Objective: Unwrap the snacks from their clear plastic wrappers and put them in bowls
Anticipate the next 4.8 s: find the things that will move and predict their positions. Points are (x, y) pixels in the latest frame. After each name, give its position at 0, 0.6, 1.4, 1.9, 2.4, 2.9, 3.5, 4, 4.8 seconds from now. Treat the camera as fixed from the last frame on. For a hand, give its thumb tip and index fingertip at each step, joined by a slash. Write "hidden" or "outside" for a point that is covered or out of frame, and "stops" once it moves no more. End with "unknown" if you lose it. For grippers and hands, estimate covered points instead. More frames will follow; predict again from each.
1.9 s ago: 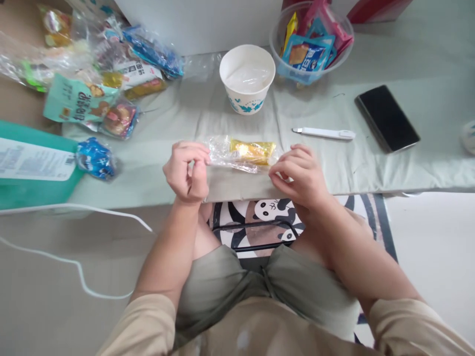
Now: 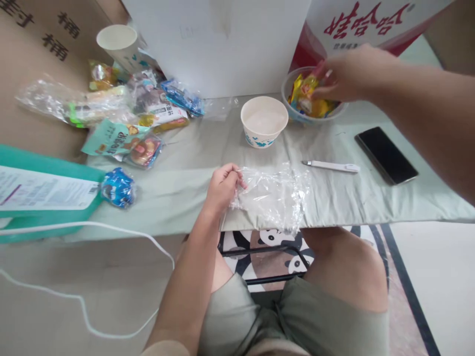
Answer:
yellow snack packet: (312, 139) (308, 104) stops
clear plastic wrapper: (272, 197) (272, 201) (275, 199) (271, 193) (263, 185) (267, 188) (271, 189) (275, 186) (264, 200)
left hand: (239, 175)/(240, 177) (239, 176)/(240, 179) (248, 175)/(242, 169) (221, 151)/(221, 164) (179, 151)/(199, 144) (226, 164)/(218, 167) (234, 167)/(226, 166) (227, 171)/(223, 173) (236, 184)/(227, 160)

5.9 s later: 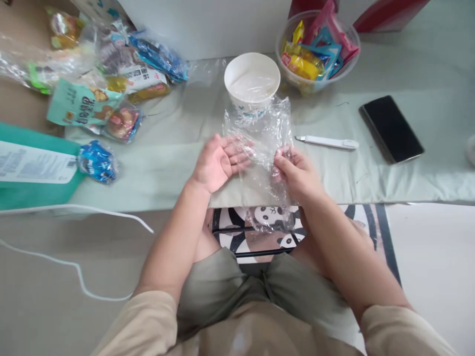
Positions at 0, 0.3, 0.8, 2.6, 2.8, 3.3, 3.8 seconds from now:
clear plastic wrapper: (261, 160) (271, 151) (269, 149) (263, 200) (260, 182) (265, 173) (265, 178)
left hand: (224, 128)/(241, 140) (252, 162)/(250, 159) (254, 166)/(249, 164) (246, 176)/(241, 180) (238, 156)/(233, 159) (252, 168)/(251, 162) (243, 170)/(240, 170)
right hand: (270, 154)/(277, 160) (283, 147)/(289, 154) (286, 145)/(286, 153) (286, 174)/(286, 166) (278, 171)/(281, 154) (273, 173)/(278, 174) (292, 164)/(288, 167)

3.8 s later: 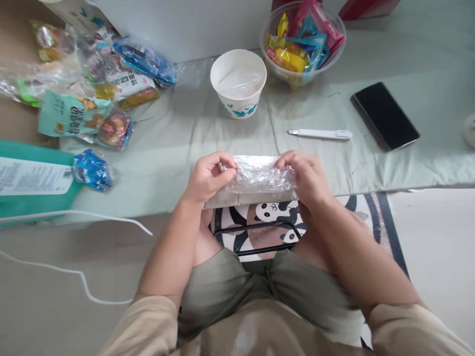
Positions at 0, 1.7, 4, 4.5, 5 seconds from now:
clear plastic wrapper: (258, 175) (250, 157) (237, 85) stops
blue and red snack packets: (115, 130) (115, 130) (136, 137) (174, 134) (208, 146)
clear plastic wrapper: hidden hidden (142, 138) (185, 134) (218, 146)
wrapped teal and yellow snack pack: (75, 116) (75, 116) (91, 112) (150, 135) (150, 135)
left hand: (235, 168)/(232, 169) (248, 159)/(234, 150) (150, 139)/(139, 133) (159, 118)/(170, 129) (216, 147)/(214, 138)
right hand: (282, 158)/(279, 162) (269, 143)/(276, 142) unknown

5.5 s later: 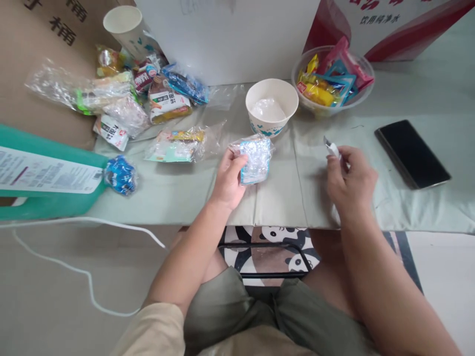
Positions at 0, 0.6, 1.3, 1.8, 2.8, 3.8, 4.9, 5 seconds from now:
blue and red snack packets: (253, 160) (262, 161) (260, 163) (271, 176) (263, 173) (272, 180) stops
clear plastic wrapper: (255, 158) (262, 156) (261, 161) (266, 172) (253, 170) (253, 163) (268, 199) (268, 201)
white utility knife: (335, 152) (277, 184) (316, 160) (335, 163) stops
left hand: (248, 155)/(245, 151) (257, 155)/(255, 157) (258, 165)/(245, 152) (268, 180)/(263, 168) (224, 151)/(224, 160) (251, 170)/(235, 146) (226, 150)/(231, 170) (227, 150)/(235, 166)
right hand: (327, 161)/(326, 158) (270, 176)/(270, 194) (318, 171)/(319, 151) (287, 189)/(274, 180) (289, 182)/(285, 182) (286, 187)/(288, 175) (265, 193)/(266, 161) (268, 192)/(267, 160)

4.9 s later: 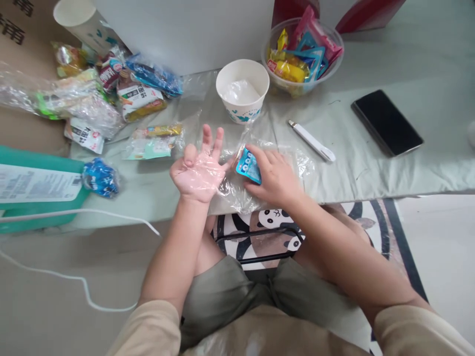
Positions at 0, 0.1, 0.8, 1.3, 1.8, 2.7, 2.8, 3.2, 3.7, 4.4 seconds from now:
blue and red snack packets: (250, 165) (251, 163) (337, 134) (306, 35) (312, 13) (296, 46) stops
clear plastic wrapper: (249, 183) (248, 184) (256, 165) (259, 165) (259, 166) (254, 163) (247, 164) (250, 176) (267, 185) (259, 188)
left hand: (197, 138)/(207, 158) (198, 137)/(211, 154) (194, 148)/(194, 163) (195, 146)/(193, 162) (195, 147)/(193, 161) (193, 152)/(191, 159) (189, 152)/(188, 159) (196, 157)/(199, 163) (219, 151)/(215, 152) (233, 164)/(232, 148)
right hand: (249, 179)/(245, 146) (251, 177)/(246, 146) (303, 142)/(326, 108) (300, 33)/(318, 14) (308, 30)/(308, 24) (246, 213)/(244, 192) (262, 208)/(257, 204) (320, 175)/(332, 172) (318, 197)/(327, 199) (262, 166)/(270, 154)

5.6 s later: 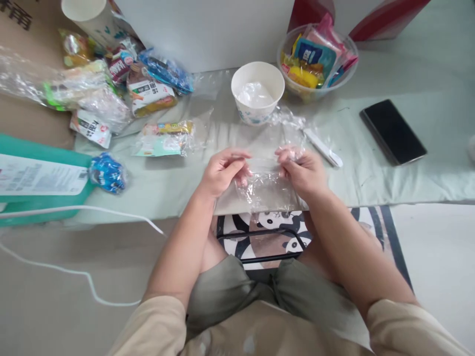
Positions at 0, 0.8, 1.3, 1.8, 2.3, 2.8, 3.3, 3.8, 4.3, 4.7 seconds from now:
clear plastic wrapper: (269, 170) (263, 169) (261, 169) (259, 161) (254, 167) (256, 89) stops
white utility knife: (323, 147) (323, 147) (323, 147) (323, 147) (323, 147) (323, 147) (323, 147) (315, 140) (302, 152) (282, 181)
wrapped teal and yellow snack pack: (164, 138) (164, 138) (164, 138) (164, 138) (164, 138) (164, 138) (164, 138) (197, 141) (234, 165) (240, 163)
left hand: (249, 160)/(251, 158) (251, 169)/(249, 141) (248, 165)/(247, 158) (232, 158)/(232, 148) (252, 168)/(254, 167) (170, 145)/(175, 151) (149, 147)/(137, 140) (183, 156)/(184, 142) (216, 154)/(224, 157) (228, 160)/(233, 154)
right hand: (276, 158)/(276, 164) (277, 164)/(286, 132) (279, 159)/(278, 155) (269, 164)/(277, 154) (255, 174)/(267, 159) (254, 77)/(257, 82) unknown

